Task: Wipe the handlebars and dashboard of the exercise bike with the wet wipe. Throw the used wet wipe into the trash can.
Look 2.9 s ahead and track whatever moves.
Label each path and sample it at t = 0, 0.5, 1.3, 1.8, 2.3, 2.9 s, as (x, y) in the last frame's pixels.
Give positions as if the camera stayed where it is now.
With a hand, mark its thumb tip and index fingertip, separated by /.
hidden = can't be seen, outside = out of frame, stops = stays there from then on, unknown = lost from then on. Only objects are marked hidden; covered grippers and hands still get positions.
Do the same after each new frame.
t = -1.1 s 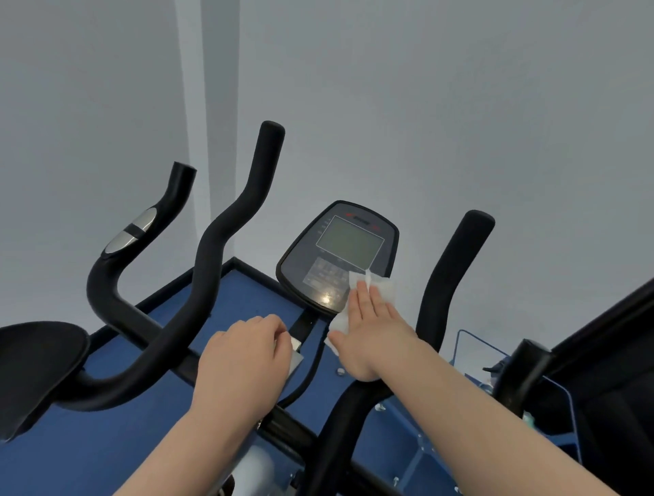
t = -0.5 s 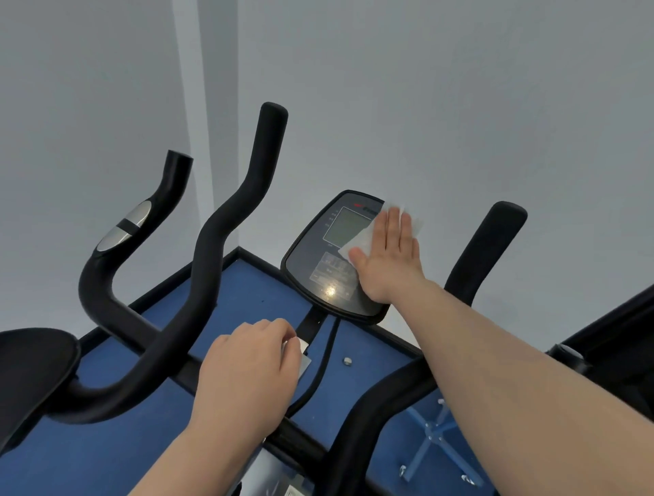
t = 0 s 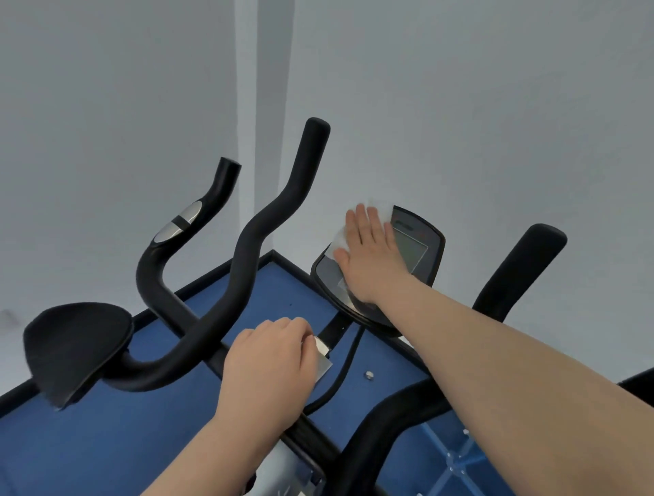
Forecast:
white wet wipe: (362, 227) (342, 281) outside outside outside outside
left hand: (307, 326)/(313, 335) (284, 377)/(294, 364) outside outside outside outside
right hand: (344, 245)/(355, 210) (350, 311)/(338, 286) outside outside outside outside

